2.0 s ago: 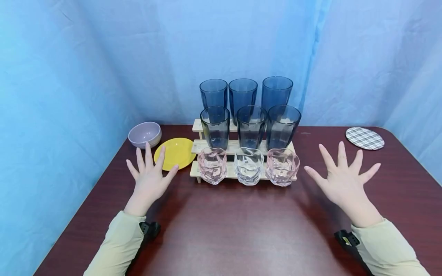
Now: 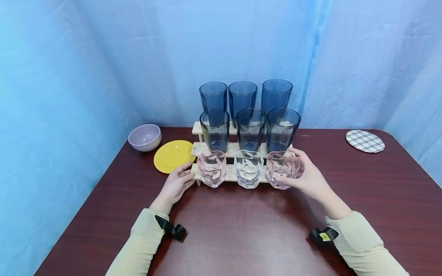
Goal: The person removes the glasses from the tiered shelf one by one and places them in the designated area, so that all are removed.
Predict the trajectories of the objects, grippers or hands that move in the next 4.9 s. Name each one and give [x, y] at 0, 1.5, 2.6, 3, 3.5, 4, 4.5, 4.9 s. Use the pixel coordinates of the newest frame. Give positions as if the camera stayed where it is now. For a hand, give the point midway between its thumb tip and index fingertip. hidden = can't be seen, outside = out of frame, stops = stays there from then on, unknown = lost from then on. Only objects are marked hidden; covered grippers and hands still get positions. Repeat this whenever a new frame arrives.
pink faceted glass: [282, 170] [293, 168] [325, 158] [333, 147] [335, 144] [341, 147] stops
right hand: [285, 163] [295, 163] [330, 152] [338, 142] [339, 139] [345, 141] [349, 140] [350, 141]

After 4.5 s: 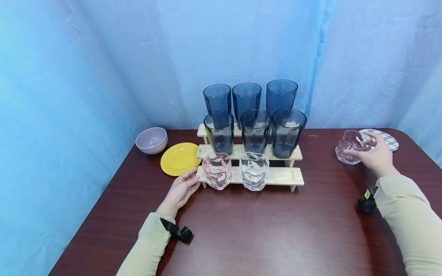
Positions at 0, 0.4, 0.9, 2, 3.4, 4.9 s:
right hand: [359, 140] [361, 141] [361, 141] [367, 134] [290, 167] [257, 166]

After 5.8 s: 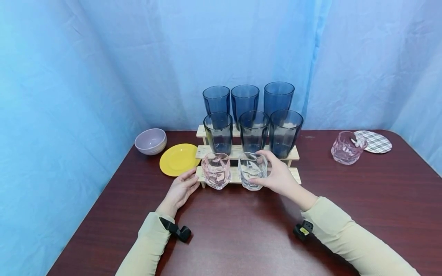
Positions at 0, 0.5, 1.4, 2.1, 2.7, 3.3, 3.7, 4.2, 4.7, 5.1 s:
clear faceted glass: [252, 171] [253, 172] [261, 176] [287, 179] [308, 177] [321, 172] [323, 166] [320, 153] [318, 147] [317, 146]
right hand: [255, 165] [255, 168] [264, 171] [289, 176] [311, 174] [325, 167] [328, 159] [325, 148] [323, 141] [322, 140]

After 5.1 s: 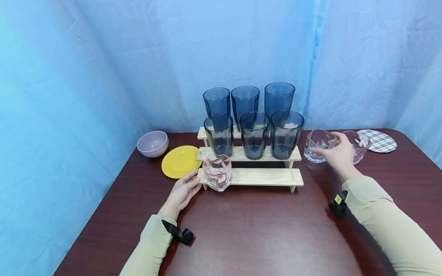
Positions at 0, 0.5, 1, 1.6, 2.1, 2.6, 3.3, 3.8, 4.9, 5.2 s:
right hand: [324, 140] [322, 142] [323, 141] [323, 143] [326, 145] [331, 150] [327, 159] [310, 166] [255, 169] [241, 169]

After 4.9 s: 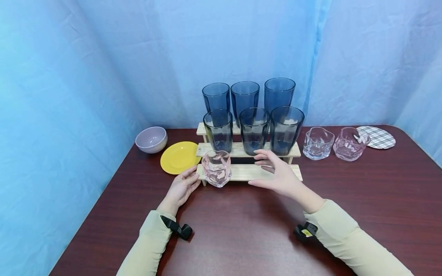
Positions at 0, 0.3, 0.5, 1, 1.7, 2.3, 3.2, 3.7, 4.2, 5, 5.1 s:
pink faceted glass: [217, 169] [217, 169] [217, 169] [217, 169] [217, 169] [216, 169] [220, 174] [224, 173] [238, 172] [279, 177] [285, 178]
right hand: [255, 165] [240, 166] [234, 164] [226, 163] [220, 165] [219, 164] [222, 170] [226, 169] [239, 169] [280, 173] [285, 174]

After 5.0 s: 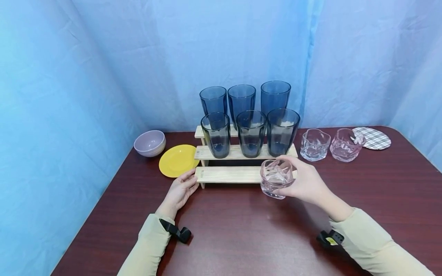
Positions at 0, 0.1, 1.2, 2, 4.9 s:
pink faceted glass: [277, 179] [283, 179] [339, 172] [382, 164] hidden
right hand: [278, 174] [283, 175] [339, 166] [384, 157] unknown

